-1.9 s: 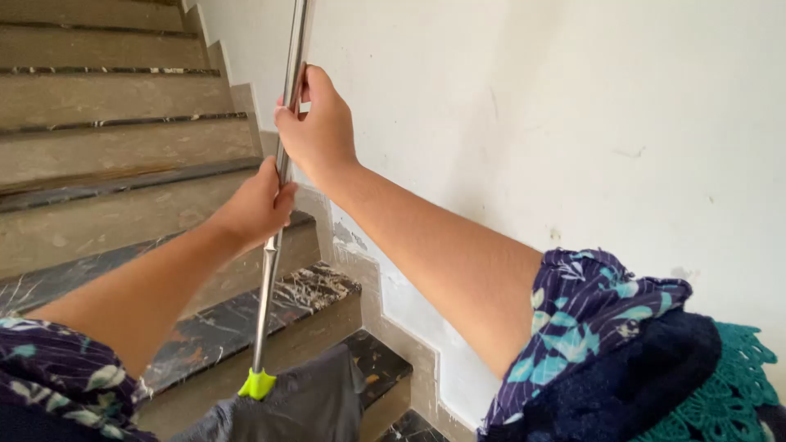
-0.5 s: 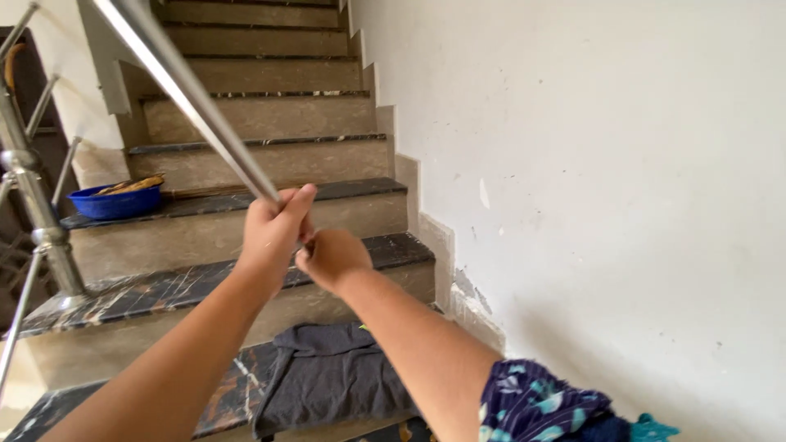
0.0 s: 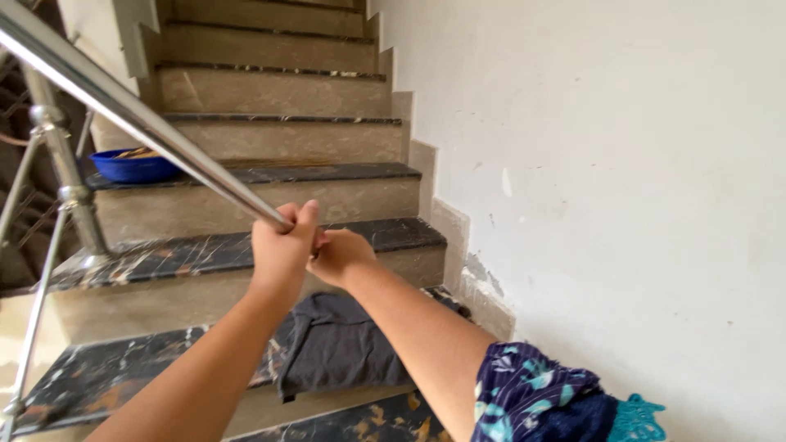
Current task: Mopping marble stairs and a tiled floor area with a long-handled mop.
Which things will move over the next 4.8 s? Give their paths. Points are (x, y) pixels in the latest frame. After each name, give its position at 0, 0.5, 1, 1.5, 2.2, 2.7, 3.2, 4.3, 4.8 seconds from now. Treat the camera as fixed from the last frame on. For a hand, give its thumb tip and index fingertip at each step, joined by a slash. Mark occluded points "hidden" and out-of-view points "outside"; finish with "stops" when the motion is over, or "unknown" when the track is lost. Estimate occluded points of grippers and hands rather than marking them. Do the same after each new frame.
steel-handled mop with grey cloth: (292, 230) (222, 294) (200, 334) (200, 359) (293, 339) (287, 299) (192, 294) outside outside
left hand: (313, 205)/(312, 233) (235, 286)/(235, 289) (189, 324)/(199, 328) (179, 349)/(196, 348) (272, 331)/(284, 332) (270, 284)/(268, 277) (157, 272)/(154, 269) outside outside
right hand: (305, 254)/(316, 260) (248, 302)/(255, 312) (222, 344)/(228, 338) (209, 368)/(216, 362) (298, 348)/(301, 336) (299, 304)/(302, 308) (207, 301)/(206, 315) outside outside

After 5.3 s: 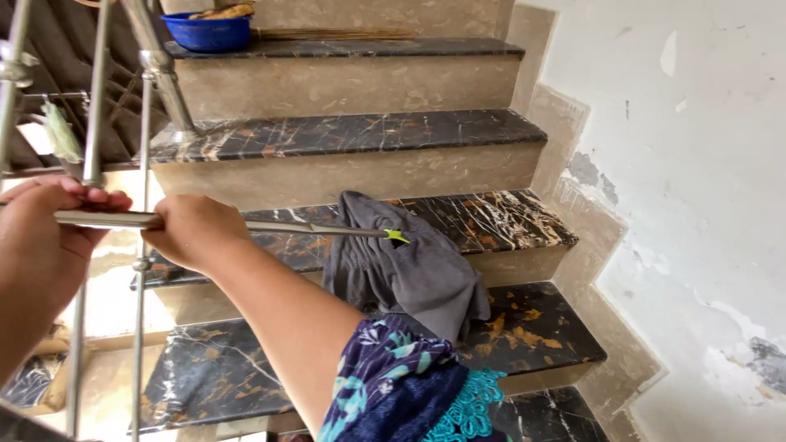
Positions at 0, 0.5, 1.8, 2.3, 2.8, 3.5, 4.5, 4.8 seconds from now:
steel-handled mop with grey cloth: (150, 221) (275, 190) (80, 237) outside outside (43, 259) (376, 303) (387, 296)
left hand: (75, 192)/(72, 186) (229, 155)/(228, 159) outside outside outside outside (335, 267)/(352, 264) (356, 258)/(370, 260)
right hand: (140, 236)/(159, 245) (275, 203)/(281, 211) (124, 238)/(130, 254) outside outside (74, 283)/(106, 301) (387, 313)/(395, 320) (411, 331)/(411, 309)

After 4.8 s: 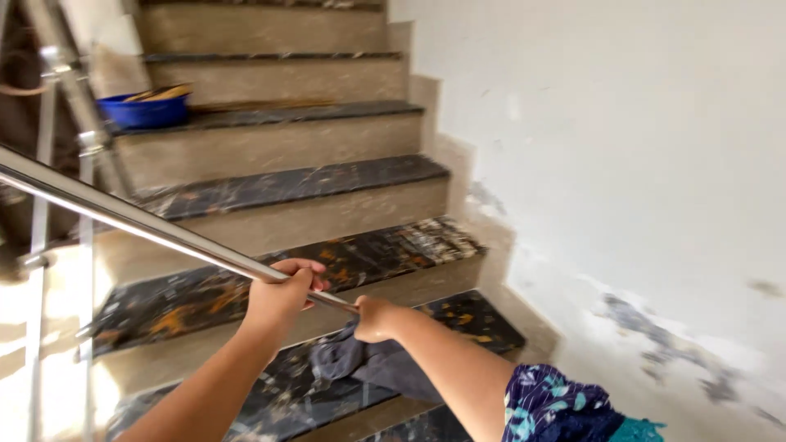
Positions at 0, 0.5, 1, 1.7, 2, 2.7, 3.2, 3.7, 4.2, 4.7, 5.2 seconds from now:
steel-handled mop with grey cloth: (338, 303) (367, 259) (412, 214) (530, 237) (534, 240) (583, 280) (674, 353) (725, 430) outside outside (579, 383)
left hand: (308, 271)/(320, 271) (367, 236)/(374, 240) (438, 219)/(425, 203) (539, 233)/(558, 202) (528, 251)/(551, 232) (589, 276)/(576, 290) (638, 348)/(602, 350) (658, 406)/(640, 407) (652, 428)/(638, 422) (618, 433)/(602, 424) (542, 347)/(538, 339)
right hand: (363, 332)/(361, 316) (369, 254)/(382, 202) (394, 206)/(399, 206) (520, 224)/(513, 236) (513, 244)/(508, 254) (609, 256)/(595, 269) outside/(774, 359) outside outside outside (771, 425)/outside

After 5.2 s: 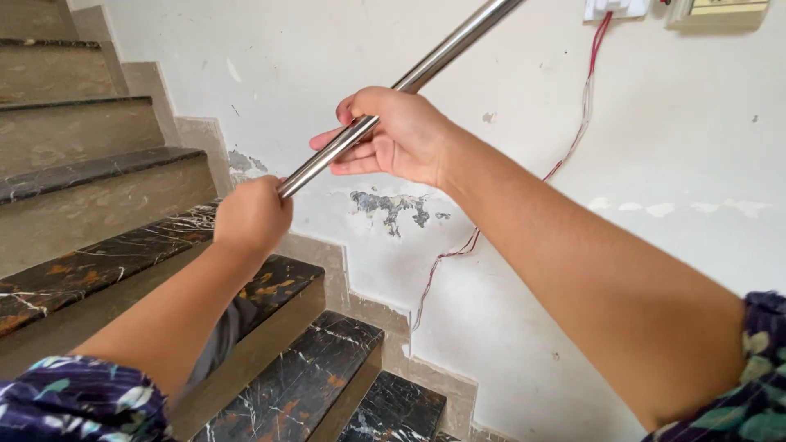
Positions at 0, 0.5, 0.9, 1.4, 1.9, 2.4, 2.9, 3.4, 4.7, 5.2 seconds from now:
steel-handled mop with grey cloth: (297, 180) (180, 286) (153, 281) (152, 281) (117, 330) (207, 268) (354, 221) (348, 231) (364, 270) (423, 360)
left hand: (285, 194)/(284, 195) (186, 301)/(181, 305) (168, 307)/(155, 319) (147, 302)/(139, 316) (99, 352)/(89, 358) (183, 292)/(182, 294) (333, 237)/(331, 238) (331, 248)/(329, 251) (344, 275)/(338, 282) (398, 363)/(381, 368)
right hand: (352, 107)/(346, 120) (205, 243)/(201, 259) (194, 217)/(191, 226) (205, 197)/(206, 209) (188, 247)/(189, 258) (251, 201)/(249, 213) (399, 176)/(390, 187) (388, 194)/(378, 203) (419, 266)/(408, 272) (489, 360)/(489, 373)

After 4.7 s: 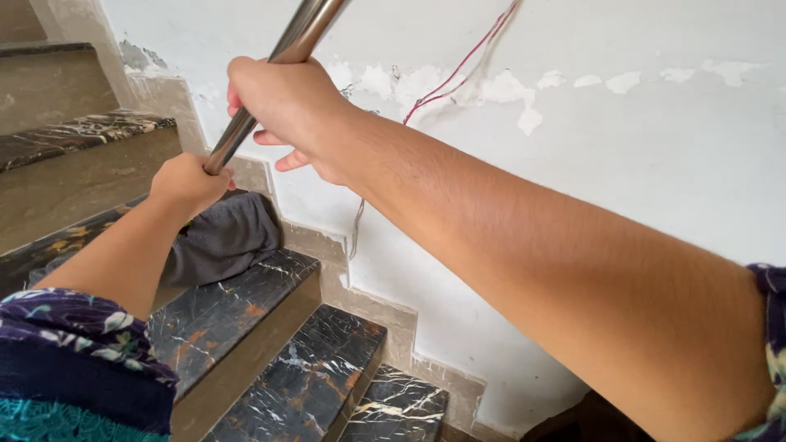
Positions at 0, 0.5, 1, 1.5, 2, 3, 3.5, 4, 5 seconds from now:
steel-handled mop with grey cloth: (224, 151) (310, 264) (292, 298) (308, 257) (360, 287) (304, 303) (321, 324) (378, 365) (493, 410)
left hand: (230, 177)/(226, 187) (302, 280)/(284, 286) (278, 301)/(273, 297) (299, 267)/(288, 270) (335, 294)/(328, 294) (292, 310)/(293, 304) (308, 327)/(300, 322) (351, 358)/(343, 357) (451, 410)/(444, 402)
right hand: (233, 100)/(232, 118) (354, 243)/(354, 258) (310, 309)/(301, 330) (339, 237)/(336, 250) (406, 272)/(400, 288) (333, 312)/(333, 323) (359, 330)/(353, 349) (438, 384)/(434, 409) (566, 419)/(560, 436)

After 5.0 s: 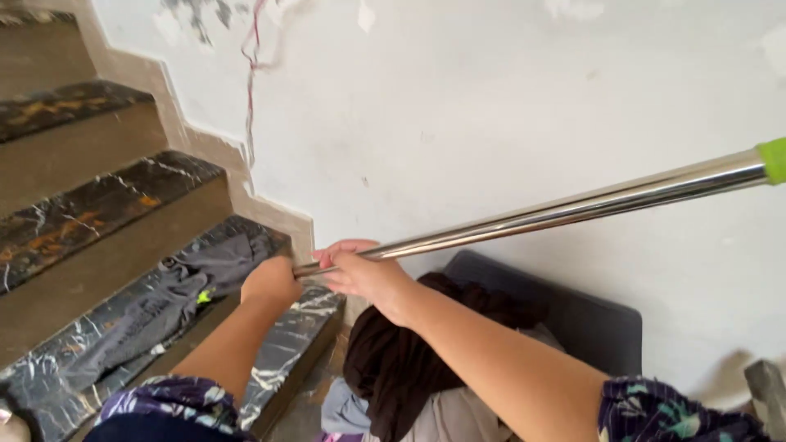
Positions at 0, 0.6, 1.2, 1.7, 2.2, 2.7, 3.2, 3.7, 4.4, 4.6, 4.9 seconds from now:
steel-handled mop with grey cloth: (307, 270) (250, 279) (295, 275) (339, 293) (358, 327) (365, 329) (324, 259) (302, 213) (267, 192) (262, 192) (260, 200)
left hand: (293, 283)/(291, 279) (247, 283)/(244, 277) (291, 282)/(290, 277) (328, 301)/(323, 298) (348, 330)/(342, 324) (370, 332)/(363, 316) (282, 244)/(292, 216) (324, 176)/(323, 197) (278, 142)/(265, 171) (269, 140)/(257, 171) (280, 151)/(274, 161)
right hand: (331, 258)/(325, 270) (261, 274)/(256, 287) (312, 270)/(309, 287) (371, 299)/(367, 316) (394, 330)/(390, 347) (379, 318)/(374, 330) (303, 263)/(302, 275) (280, 237)/(281, 230) (263, 195)/(265, 199) (259, 209)/(264, 206) (242, 217)/(256, 226)

